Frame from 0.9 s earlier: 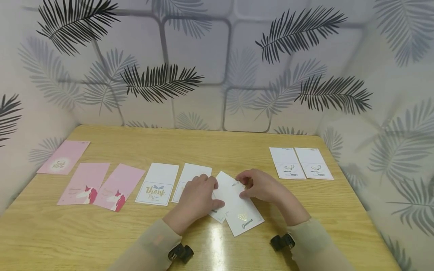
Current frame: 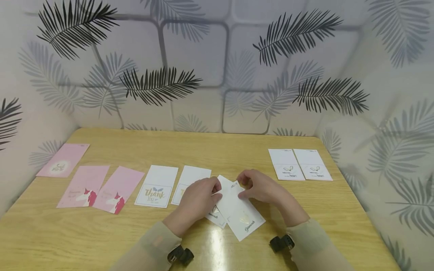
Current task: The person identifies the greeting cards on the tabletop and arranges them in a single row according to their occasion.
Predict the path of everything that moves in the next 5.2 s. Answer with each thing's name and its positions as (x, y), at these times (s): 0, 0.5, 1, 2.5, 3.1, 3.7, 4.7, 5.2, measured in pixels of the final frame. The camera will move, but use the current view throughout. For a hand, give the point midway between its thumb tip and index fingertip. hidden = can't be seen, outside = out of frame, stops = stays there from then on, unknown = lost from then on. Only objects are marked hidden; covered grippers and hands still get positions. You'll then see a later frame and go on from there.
white card with gold diamond: (239, 210) (235, 205) (232, 197) (239, 173) (248, 163) (253, 159) (257, 161) (257, 162)
left hand: (221, 190) (219, 182) (215, 175) (224, 171) (234, 161) (239, 157) (243, 160) (243, 160)
right hand: (238, 185) (239, 186) (239, 184) (248, 165) (258, 158) (262, 154) (264, 154) (265, 157)

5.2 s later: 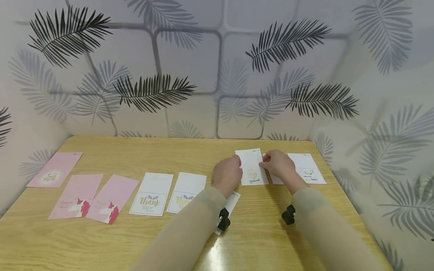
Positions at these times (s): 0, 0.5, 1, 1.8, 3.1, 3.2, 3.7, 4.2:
white card with gold diamond: (227, 207) (227, 207) (227, 207) (227, 207) (227, 207) (227, 207) (227, 207) (203, 215)
white thank-you card with blue bow: (187, 192) (187, 192) (187, 192) (187, 192) (187, 192) (187, 192) (188, 194) (186, 201)
left hand: (238, 165) (239, 165) (238, 165) (238, 166) (212, 166) (210, 169) (206, 174) (205, 183)
right hand: (259, 161) (260, 162) (260, 162) (260, 163) (239, 169) (236, 171) (228, 184) (227, 198)

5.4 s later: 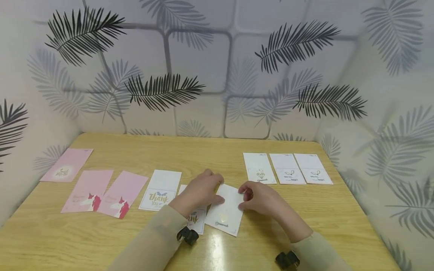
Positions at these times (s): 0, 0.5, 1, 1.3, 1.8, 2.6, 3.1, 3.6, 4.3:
white card with gold diamond: (227, 209) (227, 209) (227, 210) (228, 207) (228, 203) (230, 186) (228, 174) (229, 167) (231, 164)
left hand: (224, 187) (225, 187) (222, 179) (222, 174) (221, 172) (217, 174) (215, 165) (216, 163) (218, 164)
right hand: (239, 196) (239, 193) (239, 193) (240, 188) (242, 182) (243, 168) (243, 166) (243, 164) (242, 162)

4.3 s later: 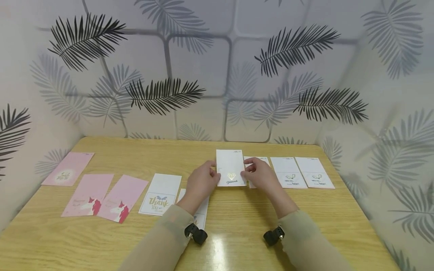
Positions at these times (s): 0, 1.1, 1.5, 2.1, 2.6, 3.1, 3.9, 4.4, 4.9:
left hand: (218, 167) (221, 171) (221, 171) (220, 172) (217, 167) (203, 176) (193, 191) (190, 193) (190, 193)
right hand: (242, 165) (243, 170) (243, 171) (242, 171) (241, 167) (228, 171) (209, 189) (208, 192) (208, 193)

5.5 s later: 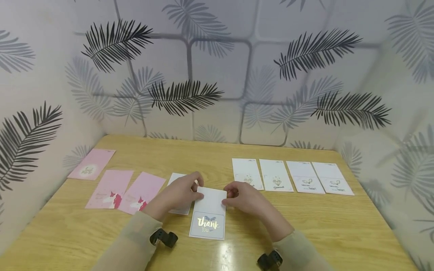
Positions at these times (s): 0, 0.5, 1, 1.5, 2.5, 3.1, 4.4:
white thank-you card with blue bow: (209, 213) (210, 203) (214, 188) (216, 173) stops
left hand: (205, 187) (205, 176) (202, 166) (206, 170) (209, 171) (210, 173) (212, 175)
right hand: (224, 191) (224, 186) (227, 181) (229, 167) (230, 169) (229, 174) (228, 179)

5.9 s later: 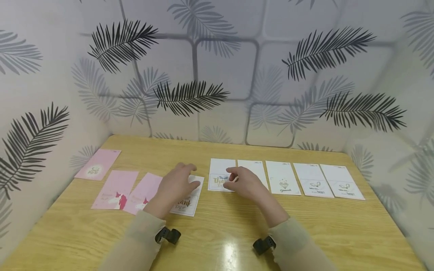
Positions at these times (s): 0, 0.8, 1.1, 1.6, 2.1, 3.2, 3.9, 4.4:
left hand: (201, 173) (185, 175) (184, 175) (185, 177) (185, 178) (185, 179) (182, 171) (179, 164)
right hand: (226, 174) (205, 189) (201, 192) (199, 193) (199, 193) (203, 196) (202, 194) (202, 186)

